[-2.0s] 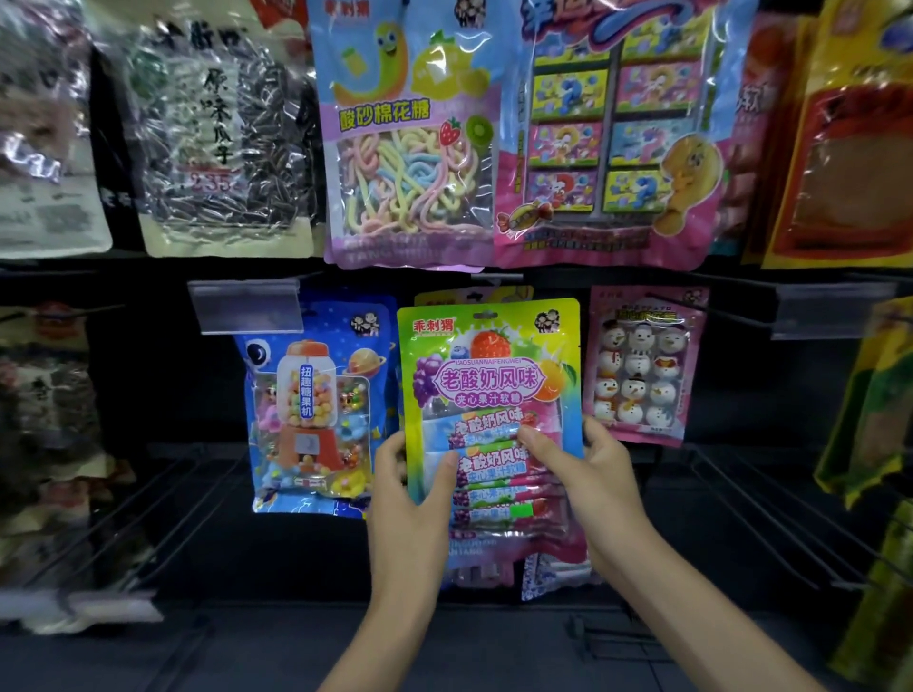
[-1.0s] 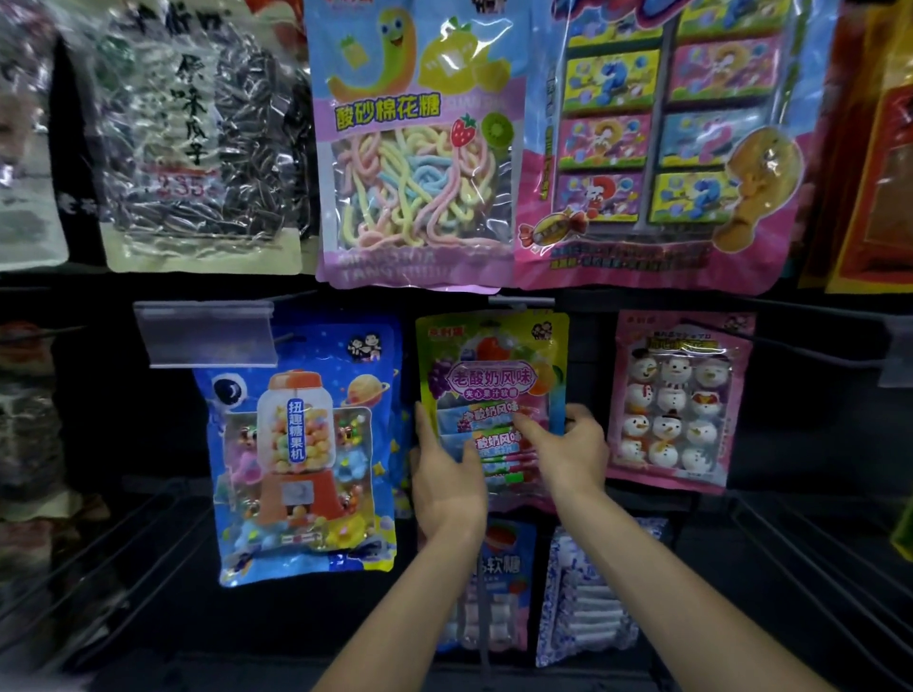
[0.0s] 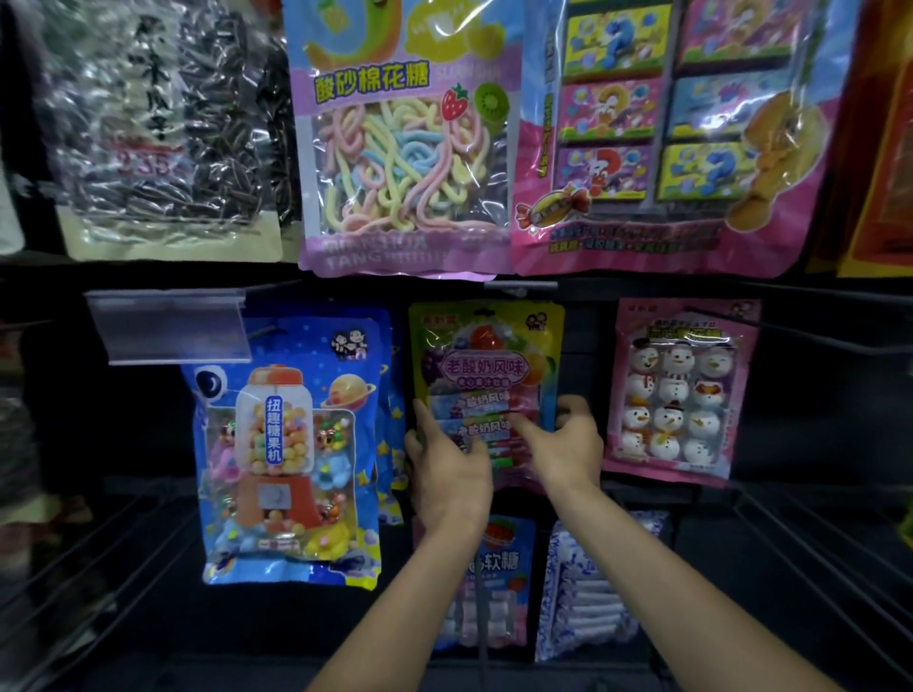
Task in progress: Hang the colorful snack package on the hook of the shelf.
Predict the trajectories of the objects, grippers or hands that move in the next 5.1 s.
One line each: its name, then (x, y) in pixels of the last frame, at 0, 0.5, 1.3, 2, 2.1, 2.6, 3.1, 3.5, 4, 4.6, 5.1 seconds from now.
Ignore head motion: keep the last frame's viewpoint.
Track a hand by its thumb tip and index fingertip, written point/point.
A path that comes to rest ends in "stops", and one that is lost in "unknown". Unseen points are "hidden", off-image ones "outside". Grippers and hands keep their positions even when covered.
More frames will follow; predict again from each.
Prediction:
colorful yogurt candy package: (485, 394) (484, 399) (481, 436) stops
left hand: (472, 427)/(407, 395) (473, 452)/(428, 410) outside/(502, 618) outside outside outside outside outside outside outside outside
right hand: (512, 408)/(547, 407) (519, 431)/(558, 417) outside/(609, 586) outside outside outside outside outside outside outside outside

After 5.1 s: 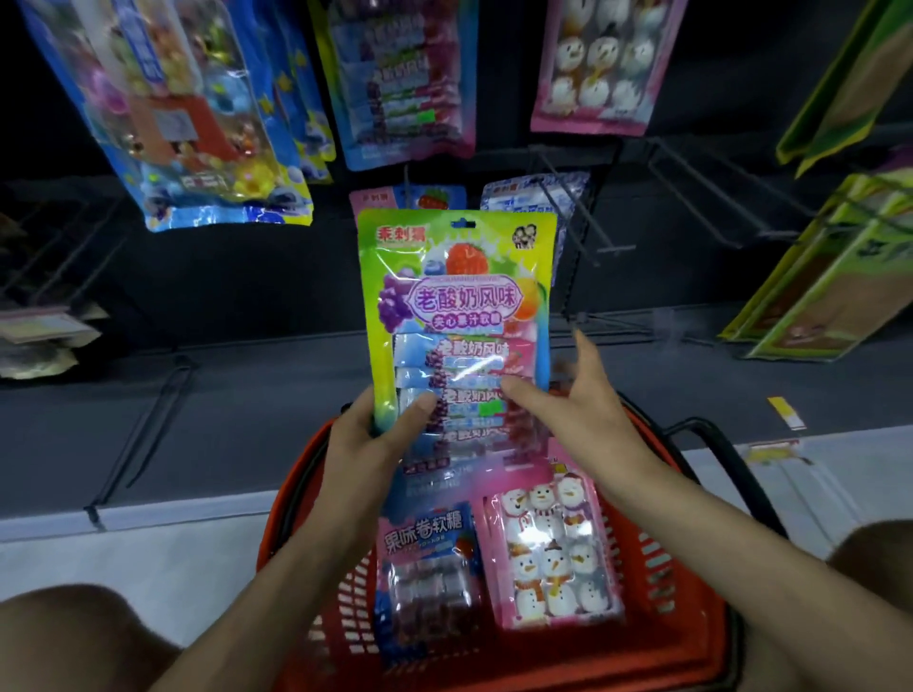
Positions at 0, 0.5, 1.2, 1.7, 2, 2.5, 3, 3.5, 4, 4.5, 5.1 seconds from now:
colorful yogurt candy package: (456, 342) (446, 304) (407, 150) (390, 51) (387, 47) (398, 63) (403, 42) (398, 38) (396, 31) (391, 19) (392, 21)
left hand: (425, 400)/(427, 385) (411, 361)/(376, 323) (372, 205)/(321, 167) (354, 116)/(275, 59) (356, 111)/(277, 58) (366, 116)/(293, 68) (367, 82)/(297, 53) (374, 79)/(306, 58) (386, 69)/(298, 45) (398, 61)/(299, 14) (400, 61)/outside
right hand: (499, 374)/(562, 325) (495, 349)/(501, 322) (454, 176)/(470, 166) (440, 75)/(477, 104) (435, 69)/(462, 88) (444, 75)/(463, 85) (437, 50)/(467, 67) (431, 53)/(463, 60) (422, 50)/(454, 66) (441, 47)/(460, 42) (453, 38)/(467, 27)

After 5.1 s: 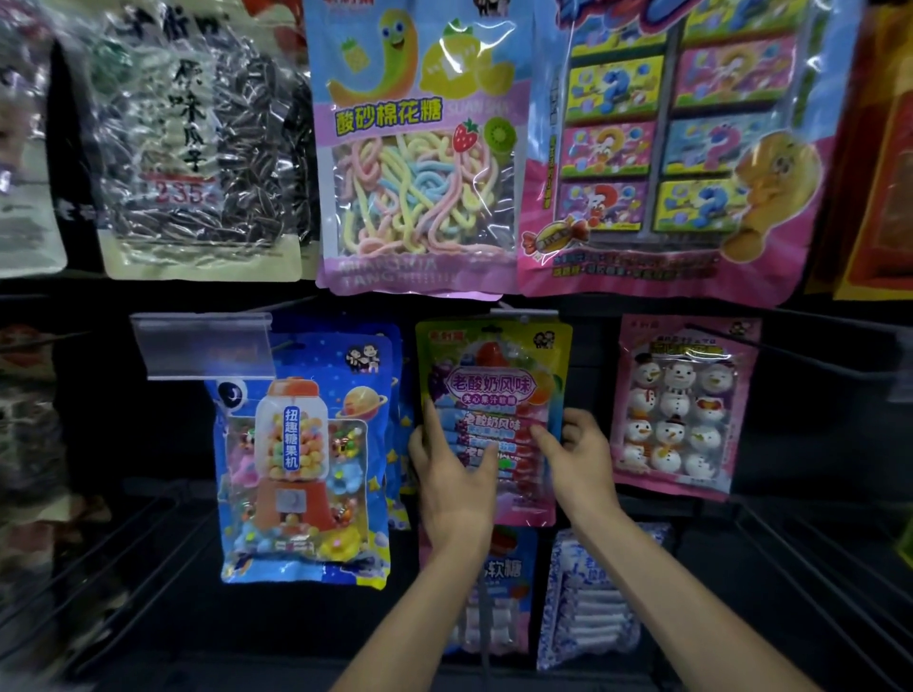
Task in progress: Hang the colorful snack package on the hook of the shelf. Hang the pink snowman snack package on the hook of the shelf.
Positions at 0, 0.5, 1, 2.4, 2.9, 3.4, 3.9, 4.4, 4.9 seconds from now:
colorful yogurt candy package: (491, 422) (490, 422) (489, 424) (526, 433) stops
left hand: (491, 439)/(419, 394) (488, 438)/(414, 393) (496, 469)/(431, 413) outside outside outside outside outside (829, 589)/(802, 549)
right hand: (537, 421)/(549, 413) (537, 417)/(557, 404) (536, 437)/(568, 418) outside outside outside outside outside outside

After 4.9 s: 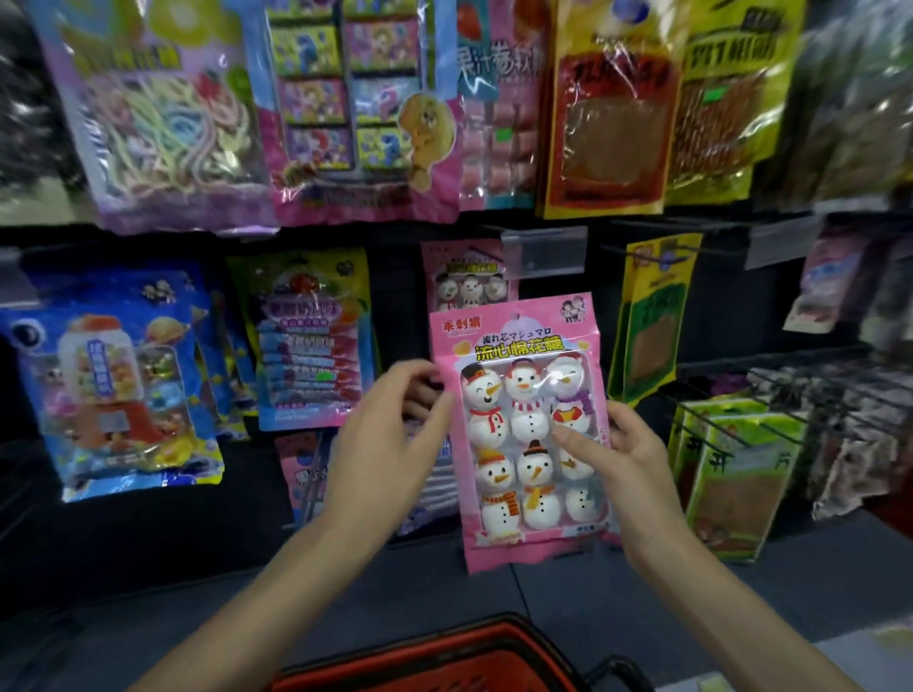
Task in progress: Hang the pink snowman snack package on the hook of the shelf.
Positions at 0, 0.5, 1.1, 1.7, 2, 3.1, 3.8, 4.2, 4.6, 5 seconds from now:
pink snowman marshmallow package: (528, 431) (550, 405) (541, 392) (524, 380) (518, 378) (491, 340) (485, 324) (479, 320) stops
clear plastic price tag holder: (545, 253) (553, 249) (543, 219) (542, 220) (544, 221) (545, 253) stops
left hand: (453, 393)/(447, 375) (488, 253)/(515, 228) (512, 224)/(520, 213) (515, 226)/(522, 220) (514, 230)/(521, 222) (461, 329)/(438, 310) (451, 317)/(445, 312) (448, 313)/(436, 309) (449, 317)/(429, 311) (443, 324)/(420, 315)
right hand: (556, 431)/(566, 409) (579, 404)/(589, 383) (571, 392)/(584, 372) (550, 374)/(564, 362) (542, 371)/(555, 362) (505, 334)/(514, 328) (499, 314)/(510, 310) (493, 312)/(503, 307) (497, 310)/(510, 302) (500, 320)/(517, 310)

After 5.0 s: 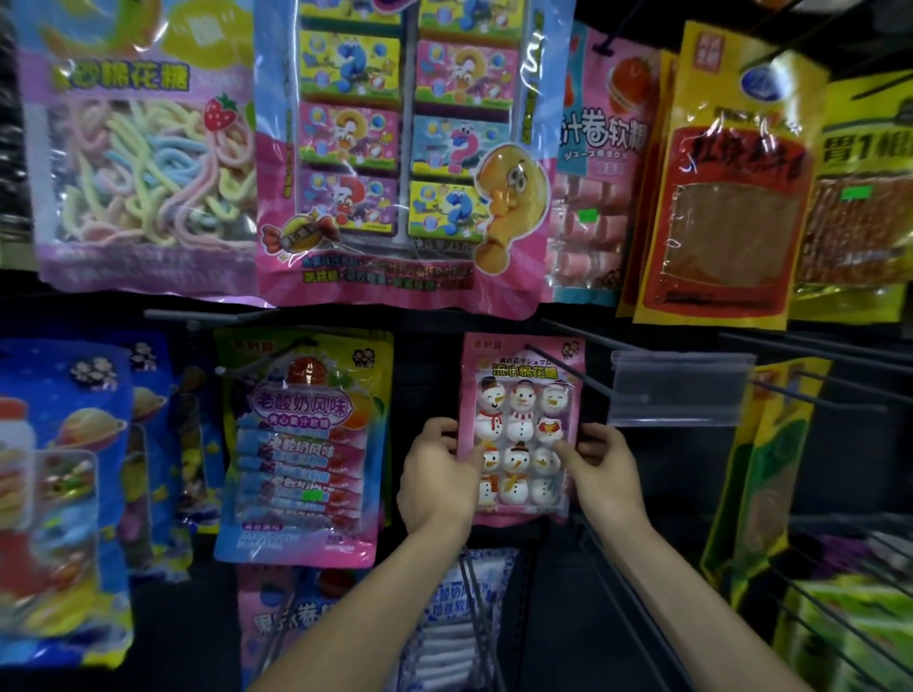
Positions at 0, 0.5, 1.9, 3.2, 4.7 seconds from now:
pink snowman marshmallow package: (519, 427) (507, 456) stops
clear plastic price tag holder: (680, 388) (680, 388) hidden hidden (683, 354)
left hand: (480, 438)/(450, 421) (469, 529)/(450, 481) outside outside (648, 364)/(639, 330)
right hand: (554, 440)/(576, 428) (560, 517)/(584, 467) outside outside outside

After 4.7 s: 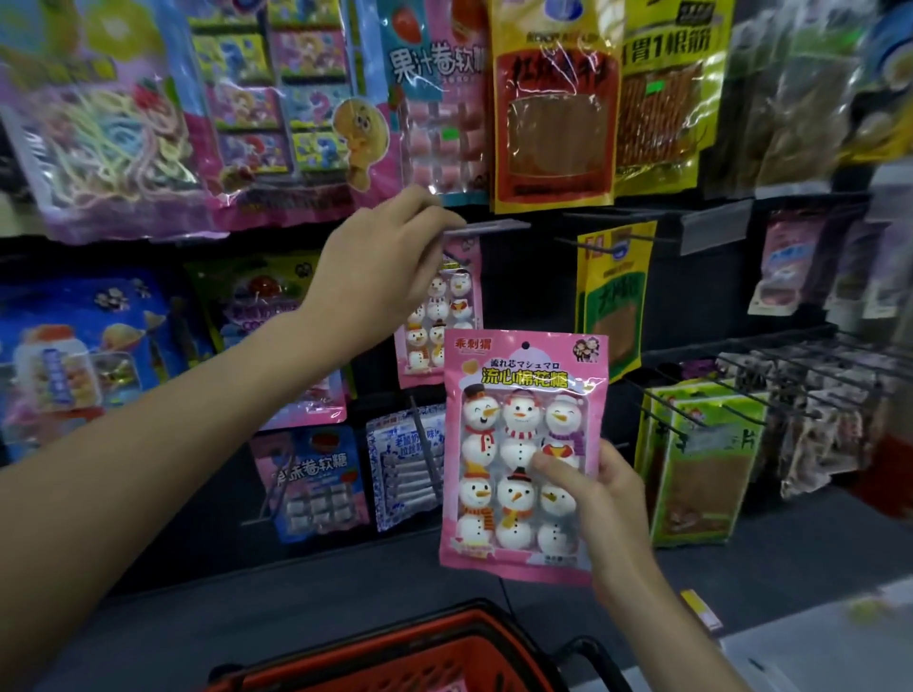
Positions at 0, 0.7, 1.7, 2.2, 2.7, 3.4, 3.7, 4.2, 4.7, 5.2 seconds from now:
pink snowman marshmallow package: (521, 457) (483, 370) (477, 370) (462, 355) (443, 326) (439, 312) stops
clear plastic price tag holder: (485, 227) (477, 216) (485, 220) (483, 247) stops
left hand: (444, 232)/(449, 214) (443, 222)/(440, 226) (435, 223)/(445, 212) (427, 328)/(416, 321) (416, 306)/(403, 304) (411, 300)/(401, 300) (412, 301)/(392, 298) (413, 316)/(394, 306) (407, 338)/(381, 320) (371, 483)/(362, 412)
right hand: (531, 464)/(543, 443) (498, 367)/(514, 360) (490, 359)/(504, 356) (474, 346)/(510, 328) (455, 321)/(481, 307) (448, 311)/(471, 310) (447, 314)/(473, 301) (449, 313)/(481, 300) (461, 339)/(484, 310) (380, 482)/(405, 386)

